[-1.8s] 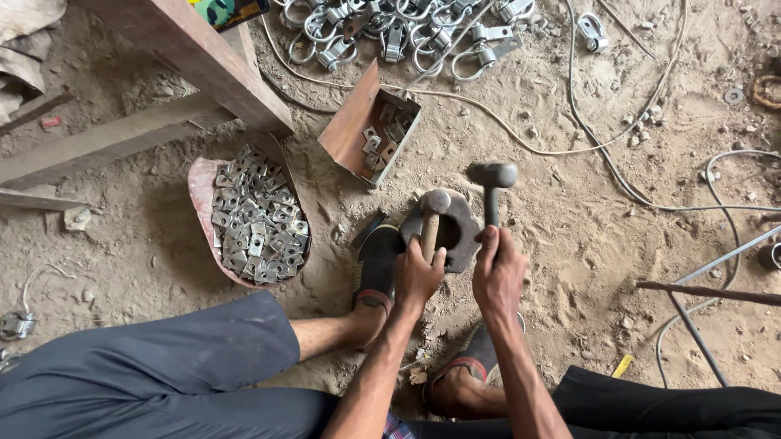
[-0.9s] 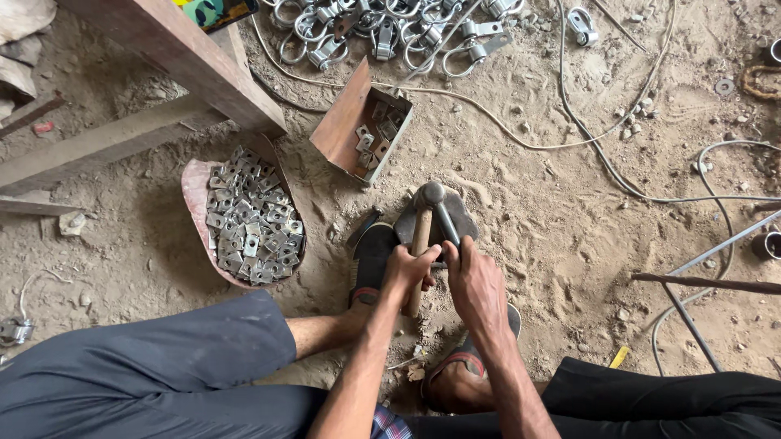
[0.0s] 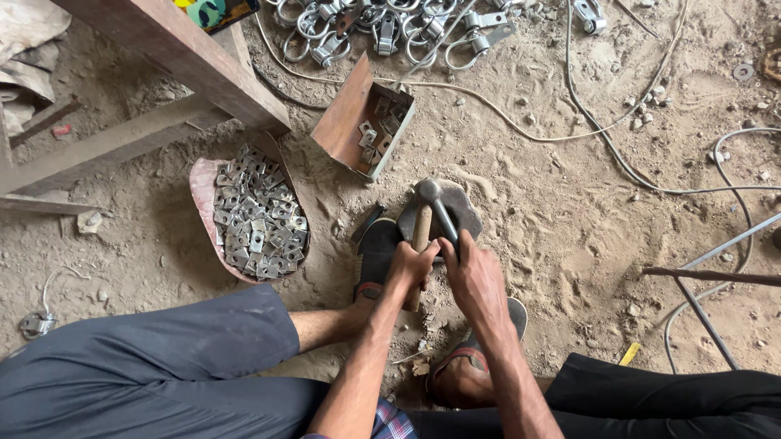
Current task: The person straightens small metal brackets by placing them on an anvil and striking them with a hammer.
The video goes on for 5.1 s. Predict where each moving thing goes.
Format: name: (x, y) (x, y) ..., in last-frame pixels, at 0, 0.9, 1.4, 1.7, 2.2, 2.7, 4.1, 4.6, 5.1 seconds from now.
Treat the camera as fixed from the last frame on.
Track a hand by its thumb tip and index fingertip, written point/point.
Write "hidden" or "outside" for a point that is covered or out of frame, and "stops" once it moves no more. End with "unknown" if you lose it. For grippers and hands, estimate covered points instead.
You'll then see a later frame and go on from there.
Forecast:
left hand: (437, 240)/(430, 264) (424, 224)/(429, 259) stops

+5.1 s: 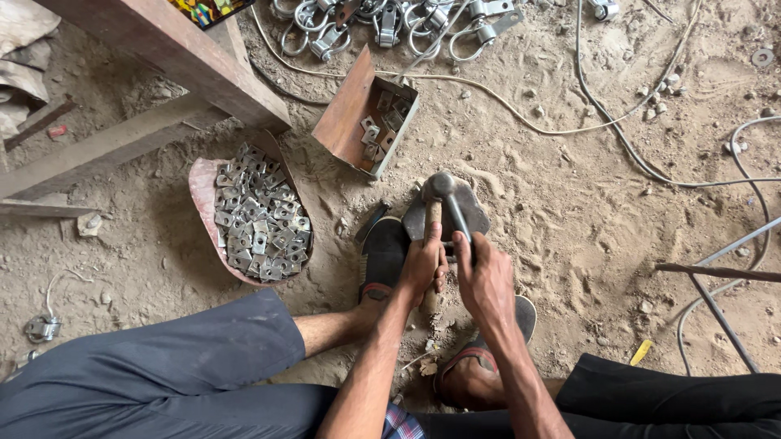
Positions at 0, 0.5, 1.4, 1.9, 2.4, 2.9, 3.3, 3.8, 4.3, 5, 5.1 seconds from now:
small wooden-handled hammer: (434, 219) (435, 221) (411, 216) (427, 219) (429, 222) (429, 221) (430, 222) (414, 212) (426, 215) stops
heavy metal-handled hammer: (456, 215) (449, 219) (517, 199) (508, 199) (506, 217) (458, 208) (459, 210) (519, 196) (505, 195) (496, 214) (464, 210)
left hand: (433, 222)/(439, 261) (435, 222)/(442, 262) (406, 218)/(422, 257) (424, 219)/(432, 262) (427, 223)/(433, 263) (428, 222)/(433, 265) (429, 222)/(435, 266) (406, 211)/(423, 249) (421, 218)/(430, 258) stops
right hand: (461, 238)/(461, 254) (454, 240)/(457, 253) (529, 224)/(497, 250) (526, 223)/(495, 249) (501, 239)/(494, 249) (458, 232)/(463, 245) (462, 230)/(459, 246) (521, 218)/(501, 252) (512, 217)/(496, 251) (485, 238)/(479, 248) (466, 233)/(466, 242)

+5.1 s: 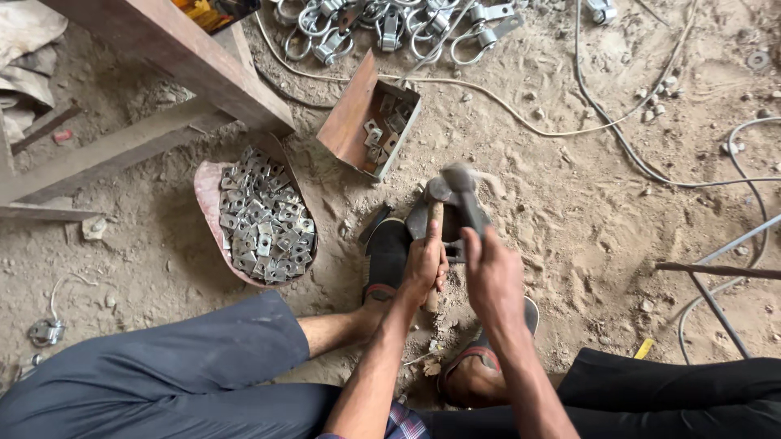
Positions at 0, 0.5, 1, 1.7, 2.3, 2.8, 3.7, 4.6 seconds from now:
right hand: (473, 233)/(472, 242) (481, 236)/(478, 259) (478, 242)/(479, 265) (479, 238)/(481, 261) (488, 227)/(478, 255) (470, 239)/(468, 252) (469, 241)/(467, 261) (478, 231)/(472, 258)

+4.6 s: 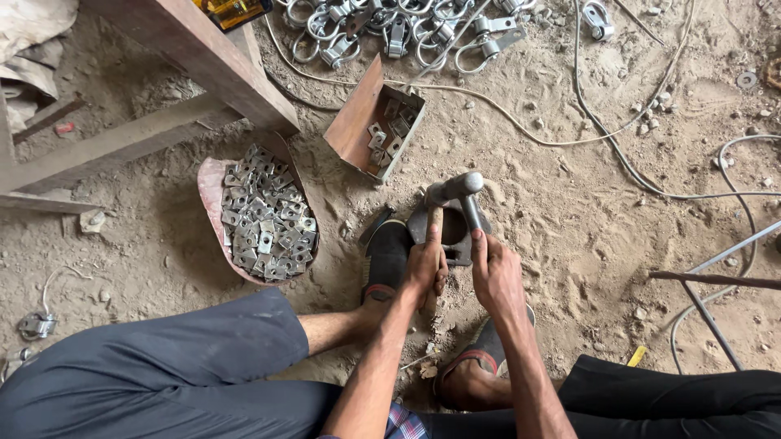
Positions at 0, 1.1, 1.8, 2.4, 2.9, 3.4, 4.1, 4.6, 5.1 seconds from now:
heavy metal-handled hammer: (471, 213) (469, 211) (470, 210) (469, 210) (469, 211) (469, 210) (468, 211) (462, 216) (453, 220)
right hand: (480, 233)/(474, 259) (476, 232)/(473, 258) (477, 231)/(475, 258) (476, 232)/(476, 258) (475, 232)/(475, 257) (476, 233)/(477, 258) (477, 233)/(475, 258) (467, 238)/(469, 249) (459, 239)/(463, 256)

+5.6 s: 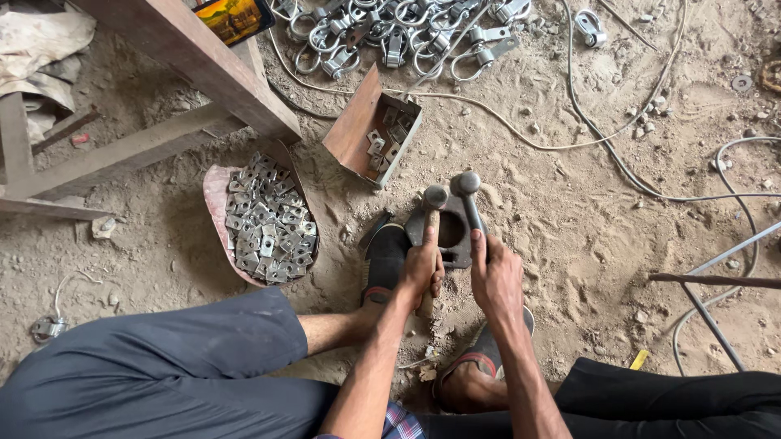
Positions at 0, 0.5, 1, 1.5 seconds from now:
small wooden-handled hammer: (431, 229) (433, 226) (424, 221) (439, 243)
left hand: (428, 229)/(437, 267) (429, 226)/(436, 264) (422, 218)/(431, 258) (457, 263)/(441, 284)
right hand: (478, 236)/(475, 259) (476, 243)/(478, 261) (477, 240)/(477, 264) (496, 230)/(478, 272)

